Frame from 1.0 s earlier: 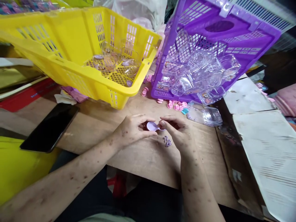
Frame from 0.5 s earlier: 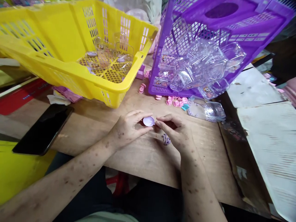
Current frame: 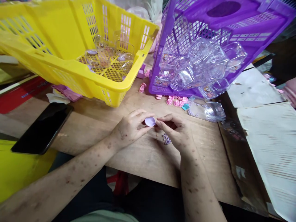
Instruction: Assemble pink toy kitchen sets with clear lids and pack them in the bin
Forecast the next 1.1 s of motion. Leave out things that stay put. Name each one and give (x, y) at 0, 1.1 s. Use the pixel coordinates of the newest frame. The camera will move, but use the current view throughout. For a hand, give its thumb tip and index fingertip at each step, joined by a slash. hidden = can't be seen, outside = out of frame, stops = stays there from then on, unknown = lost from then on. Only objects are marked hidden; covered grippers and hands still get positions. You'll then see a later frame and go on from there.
purple plastic shell: (150, 121) (156, 123)
right hand: (156, 123)/(157, 122) (151, 125)/(155, 128)

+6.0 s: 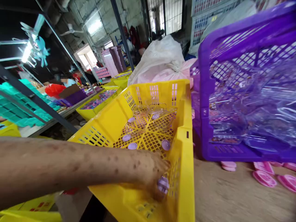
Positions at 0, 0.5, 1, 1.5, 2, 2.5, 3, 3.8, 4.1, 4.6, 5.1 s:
purple plastic shell: hidden (151, 157) outside outside stops

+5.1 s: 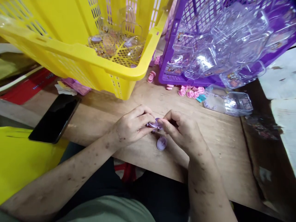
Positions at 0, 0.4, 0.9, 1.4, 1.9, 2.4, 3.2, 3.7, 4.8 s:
purple plastic shell: (153, 124) (151, 122) (172, 113) stops
purple plastic shell: hidden hidden (144, 115) (144, 111) (149, 130) (152, 131) (153, 130) (178, 111) (172, 111)
left hand: (156, 127)/(156, 126) (154, 125)/(155, 123) (146, 118)/(148, 114) (147, 113)/(152, 109) (157, 137)/(155, 133) (157, 136)/(156, 136) (156, 135)/(158, 133) (156, 132)/(158, 115) (156, 128)/(157, 127)
right hand: (156, 119)/(163, 127) (154, 117)/(161, 127) (176, 108)/(181, 112) (177, 128)/(176, 129) (171, 122)/(169, 117) (160, 129)/(162, 128) (159, 128)/(164, 132) (178, 112)/(181, 110) (181, 127)/(180, 128)

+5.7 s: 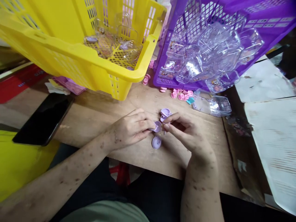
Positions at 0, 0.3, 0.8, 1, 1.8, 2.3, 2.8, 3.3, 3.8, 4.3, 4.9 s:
purple plastic shell: (153, 128) (152, 130) (152, 134) (151, 135) (167, 113) stops
purple plastic shell: (130, 114) (130, 114) (130, 114) (130, 114) (130, 114) (135, 114) (147, 122) (155, 126) (154, 124) (154, 130) (156, 132)
left hand: (151, 130)/(156, 131) (151, 132)/(155, 134) (150, 135)/(154, 138) (150, 136)/(155, 139) (150, 125)/(156, 110) (141, 117)/(145, 113) (150, 125)/(155, 123) (151, 130)/(157, 131) (151, 130)/(156, 129) (150, 134)/(158, 135) (150, 136)/(158, 138)
right hand: (165, 125)/(167, 123) (159, 132)/(159, 128) (160, 135)/(165, 128) (159, 136)/(162, 130) (167, 119)/(173, 115) (176, 132)/(180, 132) (183, 120)/(187, 121) (164, 128)/(162, 123) (161, 130)/(161, 127) (157, 137)/(159, 142) (158, 140)/(161, 146)

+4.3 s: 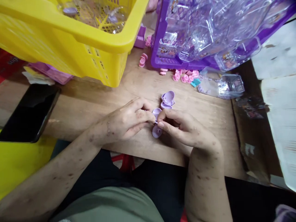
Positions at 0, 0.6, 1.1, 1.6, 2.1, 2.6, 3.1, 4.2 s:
purple plastic shell: (153, 119) (155, 120) (152, 124) (155, 133) (142, 103) (144, 105) stops
left hand: (147, 123)/(157, 124) (149, 126)/(157, 128) (150, 129)/(162, 127) (159, 139)/(160, 131) (141, 104)/(144, 103) (153, 135)/(160, 137) (154, 134)/(161, 137) (151, 129)/(153, 132)
right hand: (156, 127)/(159, 132) (157, 130)/(161, 136) (156, 132)/(159, 137) (153, 141)/(154, 142) (181, 110)/(185, 111) (166, 120)/(166, 120) (167, 120)/(167, 116) (162, 119)/(163, 116)

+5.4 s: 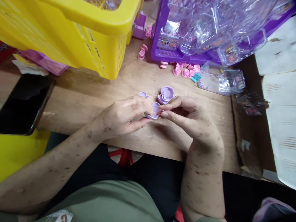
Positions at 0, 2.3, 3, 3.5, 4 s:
left hand: (151, 120)/(154, 120) outside (154, 84)/(157, 85) unknown
right hand: (159, 116)/(161, 112) (196, 106)/(186, 103) (194, 104)/(181, 99) unknown

